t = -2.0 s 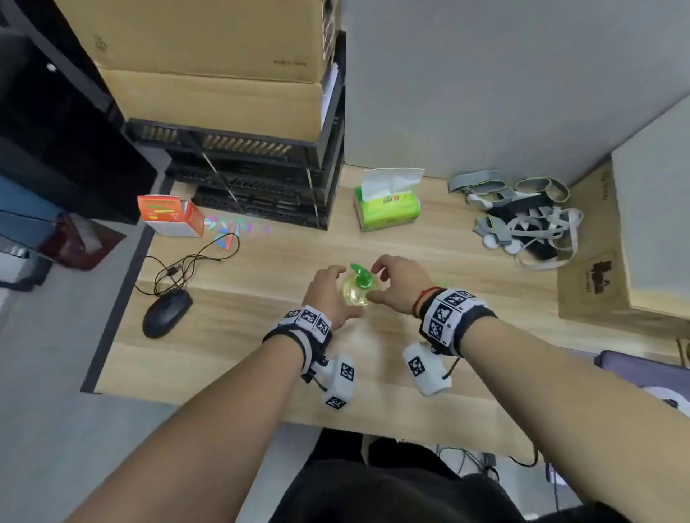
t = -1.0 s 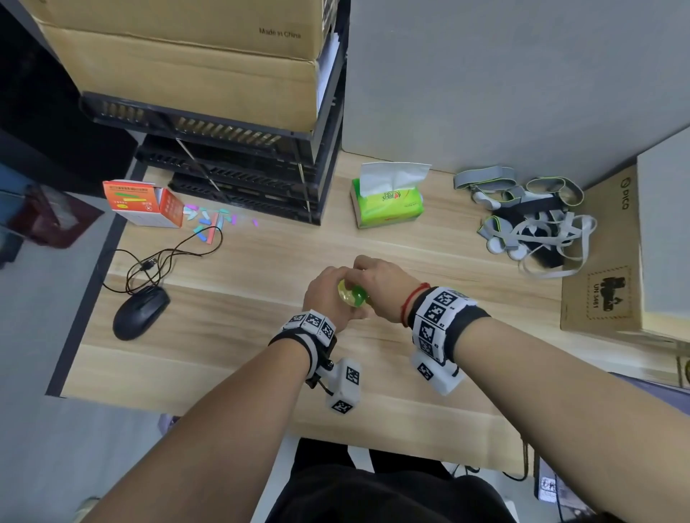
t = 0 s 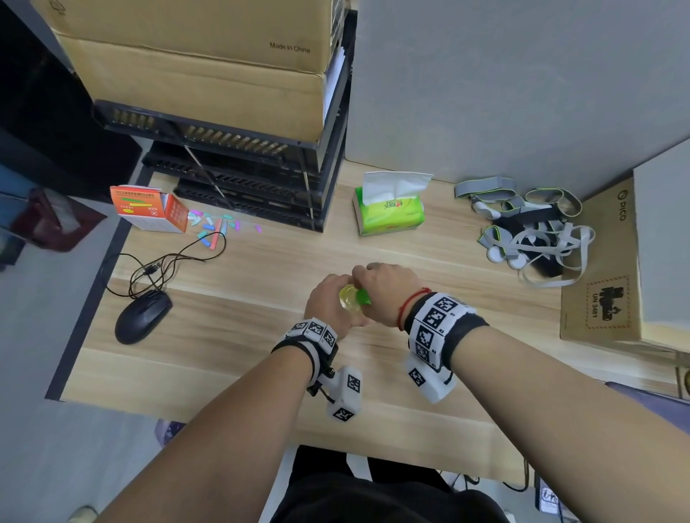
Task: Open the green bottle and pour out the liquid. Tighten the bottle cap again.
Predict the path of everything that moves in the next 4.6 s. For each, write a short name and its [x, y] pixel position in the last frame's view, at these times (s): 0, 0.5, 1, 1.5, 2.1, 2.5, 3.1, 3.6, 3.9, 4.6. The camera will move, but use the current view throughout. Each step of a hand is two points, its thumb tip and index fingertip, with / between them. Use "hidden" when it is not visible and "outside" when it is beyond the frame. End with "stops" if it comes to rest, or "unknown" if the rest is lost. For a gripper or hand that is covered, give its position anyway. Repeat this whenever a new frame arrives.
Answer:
clear yellowish round bottle: [348, 297] [355, 297] [367, 297] [362, 304] stops
green pump cap: [362, 295] [376, 286] [416, 286] [537, 291] [464, 315] [451, 313] stops
left hand: [371, 322]/[361, 291] [376, 320]/[361, 287] [380, 325]/[365, 278] [451, 330]/[436, 284] [457, 336]/[445, 301] [456, 334]/[443, 298] [453, 337]/[445, 298] [454, 337]/[447, 299] [450, 331]/[447, 301] [451, 341]/[438, 288]
right hand: [364, 303]/[360, 280] [375, 298]/[368, 280] [410, 302]/[406, 278] [522, 313]/[521, 287] [475, 324]/[458, 308] [459, 315]/[455, 302] [456, 306]/[468, 300] [457, 306]/[470, 301] [459, 311]/[464, 304] [444, 305]/[466, 314]

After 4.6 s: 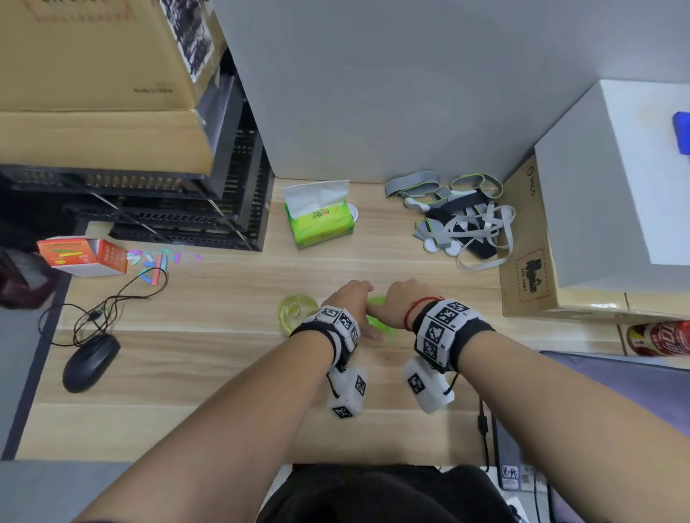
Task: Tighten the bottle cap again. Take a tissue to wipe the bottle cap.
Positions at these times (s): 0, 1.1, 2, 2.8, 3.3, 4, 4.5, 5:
green pump cap: [376, 305] [388, 311] [388, 311] [394, 306] stops
green round bottle: [378, 317] [394, 319] stops
white tissue: [316, 195] [312, 200] [340, 243] [361, 317] [374, 316] stops
left hand: [384, 337]/[371, 288] [313, 206]/[301, 181] [318, 232]/[337, 228] [355, 294]/[372, 310] [367, 309]/[369, 310] [370, 309]/[371, 312] [368, 308]/[371, 308] [370, 307]/[375, 305]
right hand: [369, 303]/[396, 308] [331, 194]/[323, 192] [360, 241]/[366, 236] [390, 293]/[395, 305] [389, 299]/[400, 297] [386, 297]/[404, 299] stops

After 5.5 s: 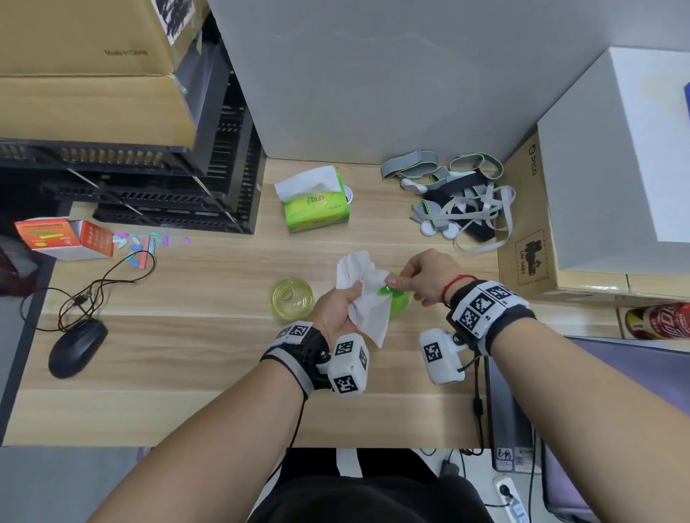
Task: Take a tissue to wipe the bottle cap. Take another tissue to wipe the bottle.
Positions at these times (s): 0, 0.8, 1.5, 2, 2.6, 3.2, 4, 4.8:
white tissue: [364, 294] [374, 291] [392, 298] [388, 299] [363, 301] [338, 259] [292, 243] [298, 252]
white tissue: [307, 182] [307, 182] [307, 182] [307, 182] [307, 182] [307, 182] [307, 182] [307, 159]
left hand: [360, 285]/[374, 288] [326, 257]/[376, 276] [397, 289]/[394, 282] [385, 291]/[384, 285] [359, 296]/[356, 288] [341, 240]/[334, 229] [293, 219]/[298, 222] [297, 225]/[304, 206]
right hand: [379, 279]/[401, 285] [404, 247]/[397, 278] [396, 271]/[392, 281] [403, 296]/[405, 292] [383, 307]/[387, 287] [333, 264]/[339, 244] [312, 194]/[307, 182] [303, 186]/[320, 145]

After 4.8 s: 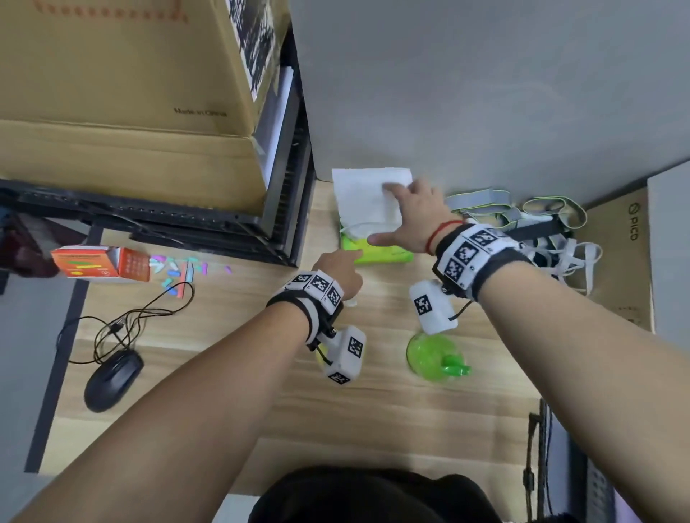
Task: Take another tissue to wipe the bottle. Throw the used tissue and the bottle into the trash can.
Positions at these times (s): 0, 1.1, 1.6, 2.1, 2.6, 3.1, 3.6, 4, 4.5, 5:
clear yellowish round bottle: [323, 352] [323, 352] [323, 352] [323, 352] [323, 352] [323, 352] [323, 352] [323, 352] [325, 359] [111, 517]
green round bottle: [431, 356] [431, 356] [431, 356] [431, 356] [447, 357] [440, 353] [430, 362] [436, 355] stops
white tissue: [370, 198] [399, 257] [400, 335] [441, 371] [437, 369] [431, 366] [414, 368] [358, 413] [235, 501] outside
left hand: [353, 272]/[359, 246] [418, 241]/[426, 257] [400, 355]/[411, 351] [450, 361]/[455, 367] [457, 372]/[448, 365] [450, 373]/[434, 367] [435, 370]/[418, 376] [366, 422]/[369, 405] [215, 490]/[233, 485] outside
right hand: [370, 239]/[389, 187] [411, 284]/[419, 275] [450, 344]/[459, 343] [458, 378]/[456, 371] [451, 399]/[456, 347] [441, 387]/[446, 355] [441, 388]/[441, 353] [443, 391]/[436, 328] [320, 405]/[318, 351] outside/[77, 520]

